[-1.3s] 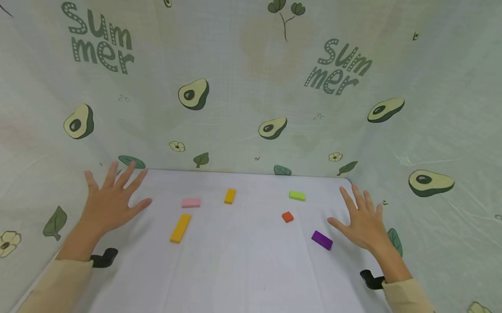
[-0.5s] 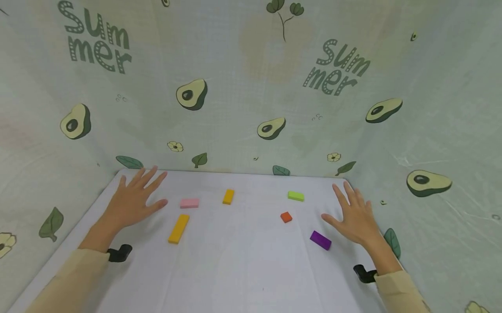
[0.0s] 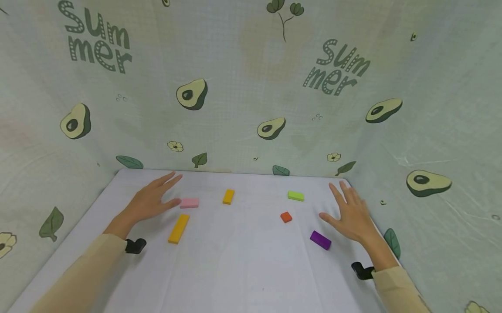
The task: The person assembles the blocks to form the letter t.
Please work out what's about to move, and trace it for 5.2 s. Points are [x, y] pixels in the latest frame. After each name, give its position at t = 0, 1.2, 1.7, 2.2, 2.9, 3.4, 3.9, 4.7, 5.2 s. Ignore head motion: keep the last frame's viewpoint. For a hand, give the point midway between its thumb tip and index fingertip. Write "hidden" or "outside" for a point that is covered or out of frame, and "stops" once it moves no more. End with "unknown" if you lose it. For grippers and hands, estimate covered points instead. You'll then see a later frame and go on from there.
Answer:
left hand: [178, 190] [191, 202] stops
right hand: [330, 201] [318, 199] [315, 199] [312, 197] [305, 193] [302, 195] [298, 195] stops

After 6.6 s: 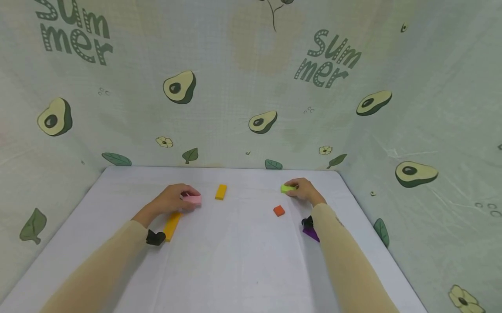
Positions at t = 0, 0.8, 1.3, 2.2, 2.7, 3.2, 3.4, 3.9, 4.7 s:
pink block: [192, 199] [220, 204] [226, 209] [229, 212] stops
left hand: [196, 202] [224, 208] [231, 213] [234, 216] stops
right hand: [289, 190] [289, 190] [289, 190] [289, 190] [289, 190] [289, 190] [289, 190] [288, 189] [279, 192]

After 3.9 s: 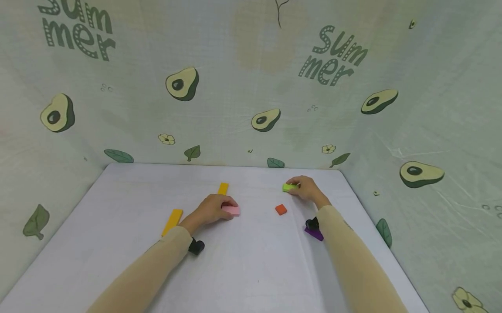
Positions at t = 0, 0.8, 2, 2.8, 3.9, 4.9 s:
lime green block: [290, 187] [282, 187] [259, 204] [250, 210] stops
right hand: [290, 188] [281, 190] [257, 207] [248, 213] stops

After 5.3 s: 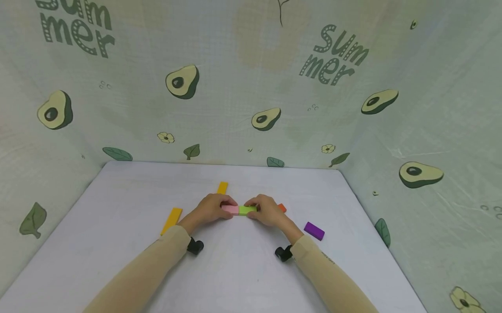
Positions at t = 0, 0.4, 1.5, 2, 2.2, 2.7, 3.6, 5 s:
short yellow block: [223, 188] [223, 188] [223, 188] [223, 188] [223, 188] [223, 188] [222, 191] [234, 195]
left hand: [235, 213] [235, 213] [235, 212] [227, 192] [225, 188] [225, 191] [222, 193] [235, 196]

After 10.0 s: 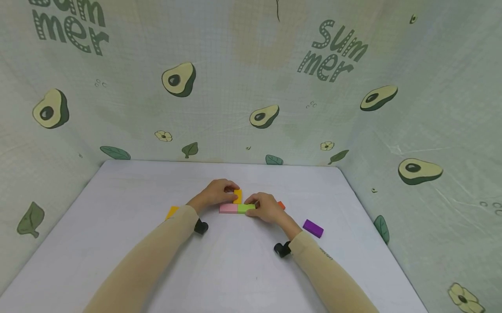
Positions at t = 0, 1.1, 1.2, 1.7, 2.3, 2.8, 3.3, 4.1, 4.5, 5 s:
left hand: [238, 195] [236, 189] [234, 187] [214, 184] [193, 193] [180, 213] [171, 223] [168, 229] stops

